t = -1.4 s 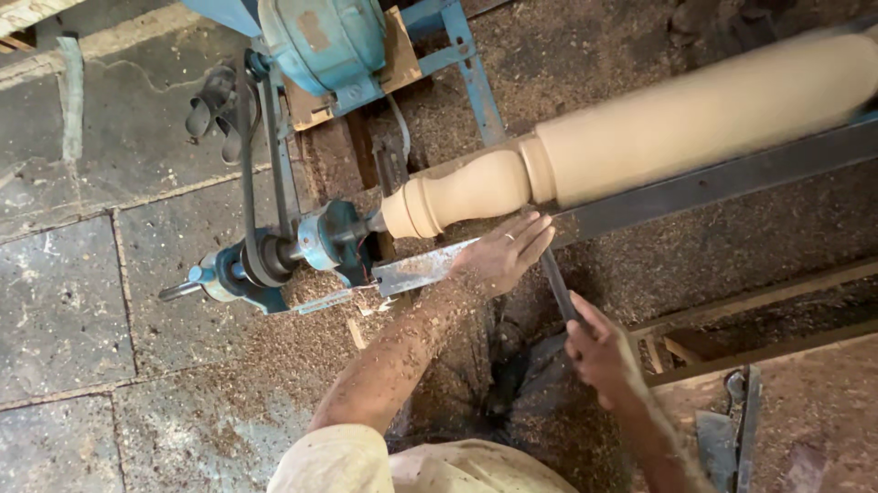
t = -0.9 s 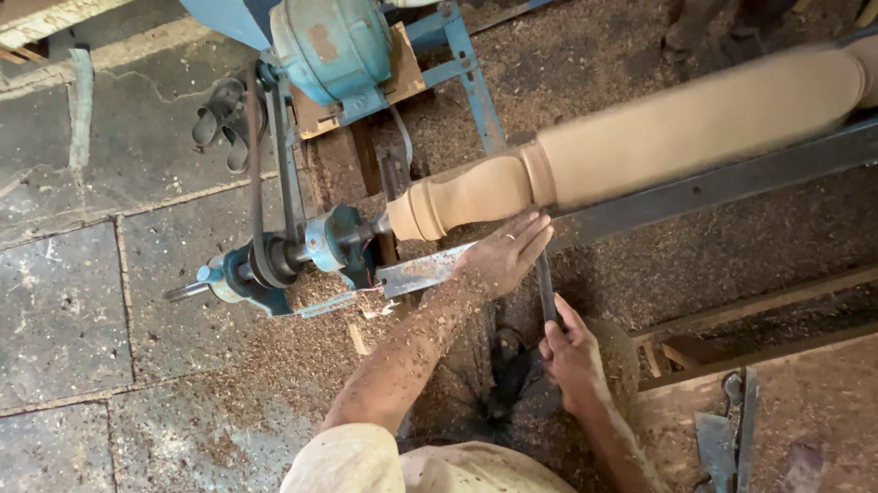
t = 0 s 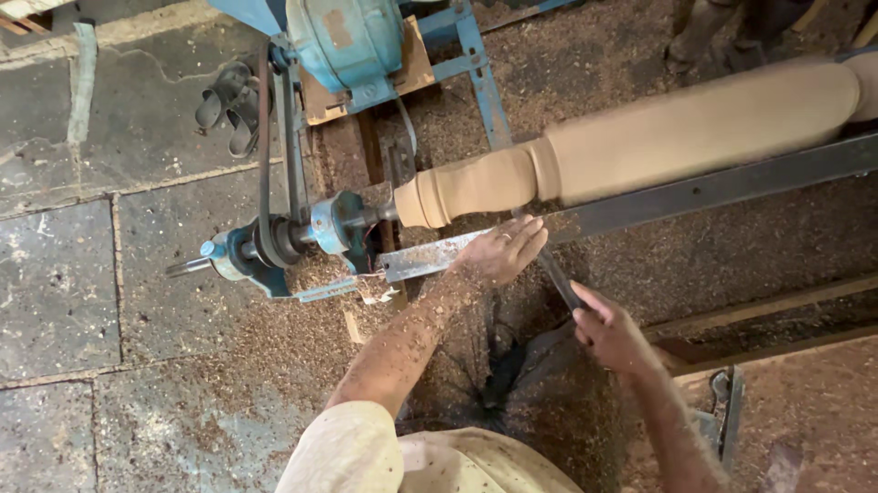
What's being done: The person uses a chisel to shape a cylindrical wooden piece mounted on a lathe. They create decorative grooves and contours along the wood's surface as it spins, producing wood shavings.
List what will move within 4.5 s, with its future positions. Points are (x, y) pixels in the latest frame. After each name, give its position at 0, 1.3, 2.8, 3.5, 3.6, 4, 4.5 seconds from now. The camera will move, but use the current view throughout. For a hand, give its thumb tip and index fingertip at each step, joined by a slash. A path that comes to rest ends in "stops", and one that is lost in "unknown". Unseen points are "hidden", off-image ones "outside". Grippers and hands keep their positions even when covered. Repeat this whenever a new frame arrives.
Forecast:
long dark metal chisel: (558, 278) (560, 277) (529, 289) (531, 283) (529, 282) (527, 281) (536, 277)
left hand: (529, 254)/(542, 231) (527, 255)/(536, 231) (511, 261)/(531, 238) (507, 259)/(531, 235) (506, 258)/(533, 234) (505, 260)/(532, 236) (515, 255)/(525, 232)
right hand: (578, 314)/(574, 281) (580, 314)/(574, 282) (532, 324)/(534, 296) (535, 323)/(535, 295) (531, 323)/(532, 294) (527, 323)/(531, 295) (549, 321)/(546, 292)

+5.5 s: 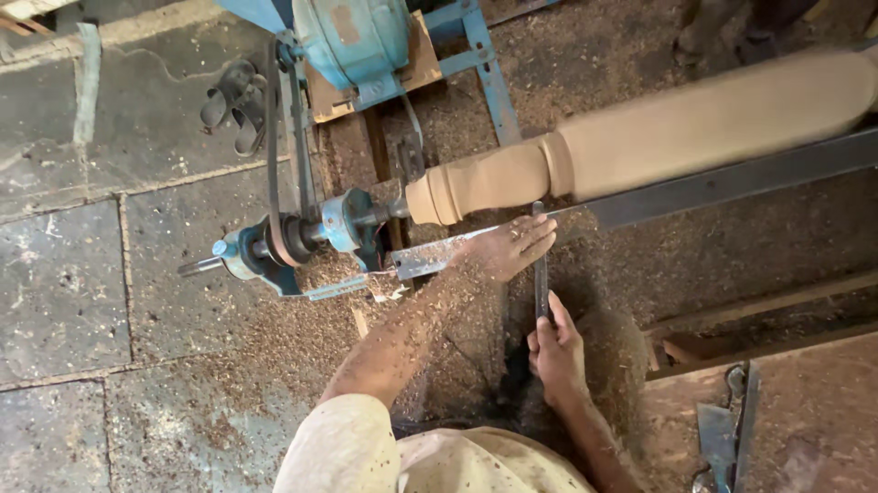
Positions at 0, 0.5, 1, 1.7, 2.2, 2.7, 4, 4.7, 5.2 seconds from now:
long dark metal chisel: (540, 279) (546, 278) (551, 275) (555, 274) (554, 272) (554, 267) (535, 310) (546, 283) (535, 276)
left hand: (524, 258)/(552, 235) (527, 257)/(543, 234) (521, 256)/(539, 232) (528, 244)/(535, 228) (530, 230)/(526, 224) (447, 277)/(497, 225) (419, 440)/(431, 416) (528, 255)/(555, 237) (527, 253)/(540, 232)
right hand: (536, 323)/(543, 295) (554, 322)/(557, 292) (566, 317)/(563, 287) (573, 313)/(568, 282) (575, 308)/(569, 277) (580, 304)/(571, 274) (543, 356)/(550, 326) (540, 325)/(548, 294) (537, 324)/(545, 294)

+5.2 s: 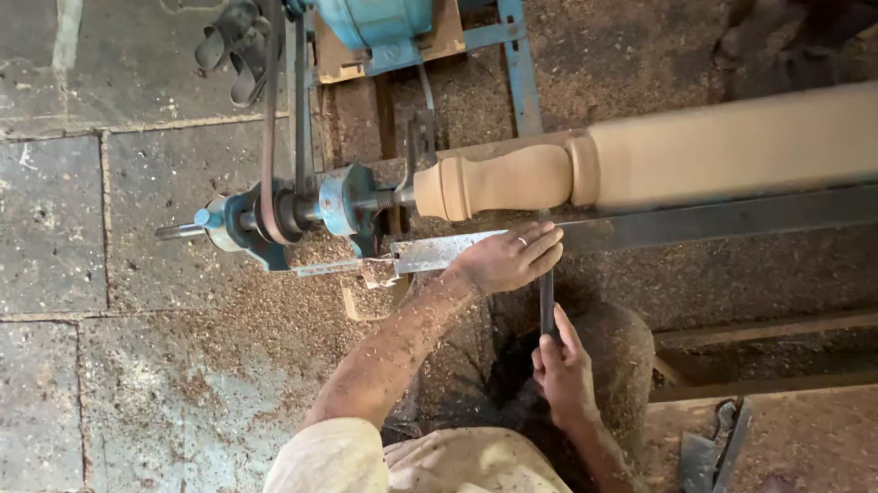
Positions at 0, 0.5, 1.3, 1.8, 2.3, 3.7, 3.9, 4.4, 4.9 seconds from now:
long dark metal chisel: (546, 290) (551, 291) (545, 295) (538, 305) (541, 297) (552, 286) (552, 285) (555, 284) (532, 303)
left hand: (540, 266)/(557, 245) (543, 260)/(545, 242) (537, 270)/(559, 246) (535, 273)/(559, 249) (528, 275)/(543, 250) (526, 264)/(529, 239) (526, 265)/(528, 240) (540, 278)/(516, 240) (519, 277)/(552, 258)
right hand: (543, 340)/(553, 308) (556, 341)/(559, 306) (541, 342)/(550, 310) (526, 340)/(539, 311) (542, 344)/(550, 311) (574, 330)/(570, 294) (576, 323)/(569, 288) (579, 313)/(569, 280) (520, 350)/(537, 319)

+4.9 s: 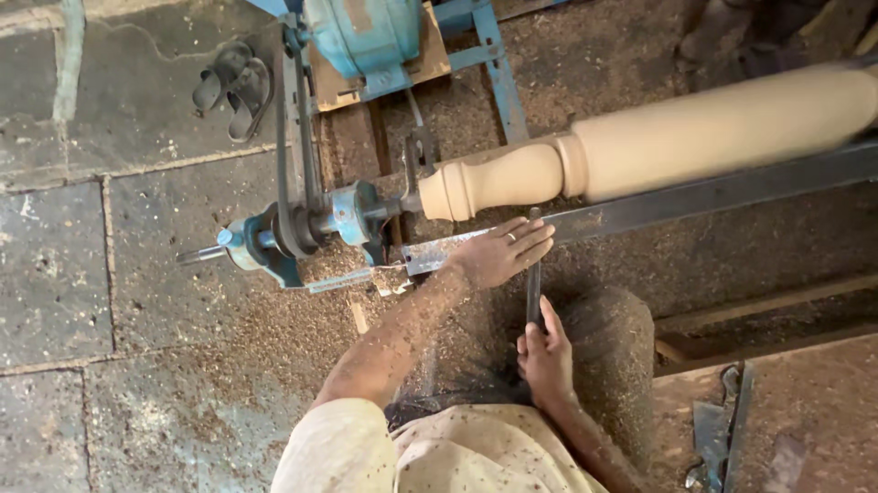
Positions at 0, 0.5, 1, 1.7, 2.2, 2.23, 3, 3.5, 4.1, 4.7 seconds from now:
long dark metal chisel: (534, 283) (532, 280) (536, 278) (536, 275) (539, 272) (539, 272) (542, 269) (551, 266) (573, 306) (544, 282)
left hand: (518, 261)/(547, 240) (520, 261)/(535, 238) (519, 255)/(529, 233) (522, 251)/(525, 229) (521, 248)/(522, 228) (521, 248)/(521, 228) (522, 250)/(517, 227) (529, 260)/(511, 224) (556, 147)/(538, 155) (525, 259)/(557, 243)
right hand: (527, 328)/(539, 299) (532, 324)/(538, 297) (545, 322)/(546, 292) (553, 317)/(550, 287) (561, 313)/(559, 283) (559, 311)/(556, 281) (564, 302)/(556, 270) (573, 285)/(567, 262) (585, 348)/(585, 318) (546, 326)/(551, 298)

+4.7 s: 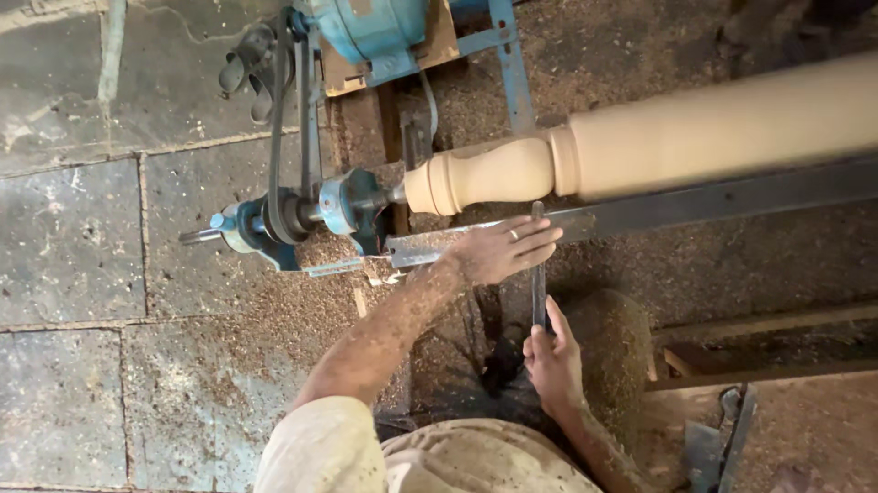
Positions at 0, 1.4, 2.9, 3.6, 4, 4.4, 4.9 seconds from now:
long dark metal chisel: (538, 283) (546, 278) (544, 262) (545, 256) (535, 267) (500, 292) (503, 286)
left hand: (519, 258)/(553, 243) (529, 251)/(538, 233) (516, 237)/(516, 219) (523, 244)/(510, 219) (511, 259)/(504, 229) (477, 267)/(493, 244) (479, 263)/(492, 241)
right hand: (534, 331)/(546, 301) (558, 324)/(562, 293) (565, 296)/(561, 269) (568, 281)/(559, 254) (554, 290)/(553, 265) (505, 328)/(511, 299) (509, 323)/(514, 294)

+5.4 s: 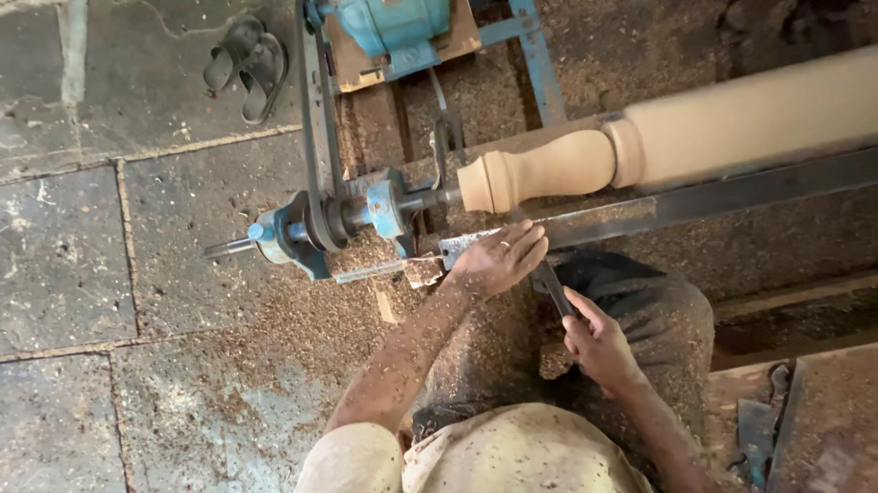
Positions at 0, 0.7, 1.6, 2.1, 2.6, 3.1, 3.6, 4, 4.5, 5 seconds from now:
left hand: (522, 265)/(542, 240) (522, 261)/(544, 234) (526, 257)/(540, 231) (522, 254)/(540, 232) (525, 257)/(539, 232) (524, 258)/(540, 234) (524, 260)/(541, 234) (526, 259)/(545, 236) (534, 260)/(561, 238) (533, 260)/(554, 237)
right hand: (566, 323)/(563, 293) (569, 317)/(565, 287) (562, 315)/(560, 286) (559, 314)/(562, 285) (560, 316)/(562, 286) (554, 318)/(557, 287) (549, 317)/(554, 289) (541, 321)/(547, 293) (542, 320)/(551, 293) (553, 319)/(556, 290)

